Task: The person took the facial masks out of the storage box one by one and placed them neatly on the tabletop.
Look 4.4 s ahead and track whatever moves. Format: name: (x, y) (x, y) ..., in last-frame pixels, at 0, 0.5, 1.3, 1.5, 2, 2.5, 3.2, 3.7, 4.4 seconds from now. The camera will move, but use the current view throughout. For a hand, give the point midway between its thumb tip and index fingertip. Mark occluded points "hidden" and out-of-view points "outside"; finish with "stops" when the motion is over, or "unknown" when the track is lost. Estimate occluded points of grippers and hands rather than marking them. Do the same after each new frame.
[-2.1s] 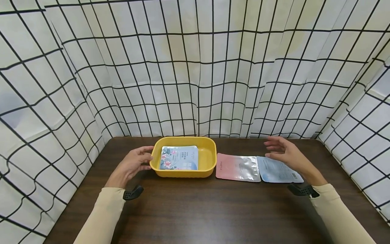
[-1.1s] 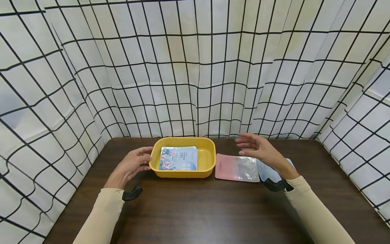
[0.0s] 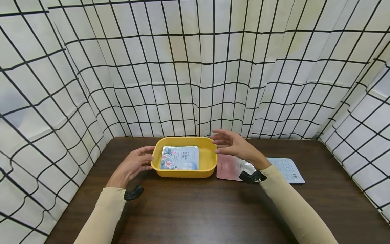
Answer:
blue floral face mask packet: (180, 158) (180, 158) (180, 158) (180, 158) (180, 158) (180, 158) (180, 158) (179, 158) (186, 147)
right hand: (206, 141) (194, 144) (184, 148) (183, 149) (180, 150) (182, 150) (181, 155) (180, 157) (190, 143)

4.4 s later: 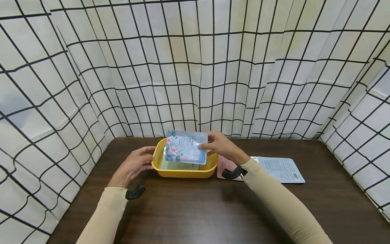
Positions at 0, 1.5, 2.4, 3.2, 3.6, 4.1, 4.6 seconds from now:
blue floral face mask packet: (186, 147) (226, 158) (239, 184) (240, 193) (238, 196) stops
right hand: (191, 143) (230, 154) (243, 177) (243, 183) (242, 185) (244, 185) (245, 181)

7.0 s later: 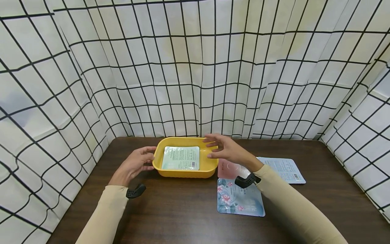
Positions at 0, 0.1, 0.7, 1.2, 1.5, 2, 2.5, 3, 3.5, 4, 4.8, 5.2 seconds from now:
right hand: (198, 145) (196, 145) (188, 144) (183, 144) (180, 145) (179, 147) (179, 146) (181, 147) (185, 146) (186, 148) (182, 154) (181, 156)

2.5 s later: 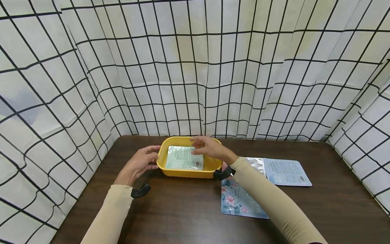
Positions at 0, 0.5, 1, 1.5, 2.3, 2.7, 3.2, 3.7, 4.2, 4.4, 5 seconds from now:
pale green face mask packet: (185, 158) (184, 158) (184, 159) (183, 158) (183, 157) (183, 157) (187, 152) (192, 149) (202, 149) (206, 150) (227, 158)
right hand: (184, 146) (185, 146) (189, 146) (190, 148) (186, 153) (185, 155) (189, 147) (197, 142) (207, 142) (212, 143) (233, 150)

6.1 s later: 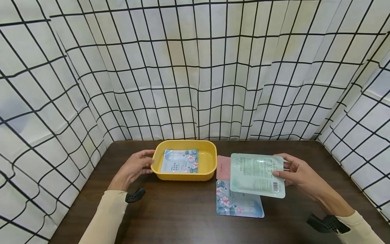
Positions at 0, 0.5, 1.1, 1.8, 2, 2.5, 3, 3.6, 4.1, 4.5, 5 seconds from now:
pale green face mask packet: (258, 175) (267, 185) (277, 194) (284, 199) (283, 201) (283, 203) (282, 207) stops
right hand: (263, 165) (278, 175) (288, 184) (292, 190) (292, 190) (289, 189) (292, 185) (281, 175) (264, 164) (252, 159) (237, 155)

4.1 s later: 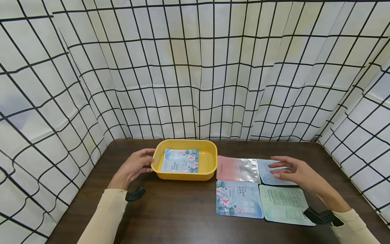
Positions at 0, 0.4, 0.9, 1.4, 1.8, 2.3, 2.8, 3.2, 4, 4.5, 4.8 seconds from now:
right hand: (264, 165) (252, 160) (237, 155) (227, 151) (217, 148) (205, 145) (196, 143) (190, 143) (182, 145) stops

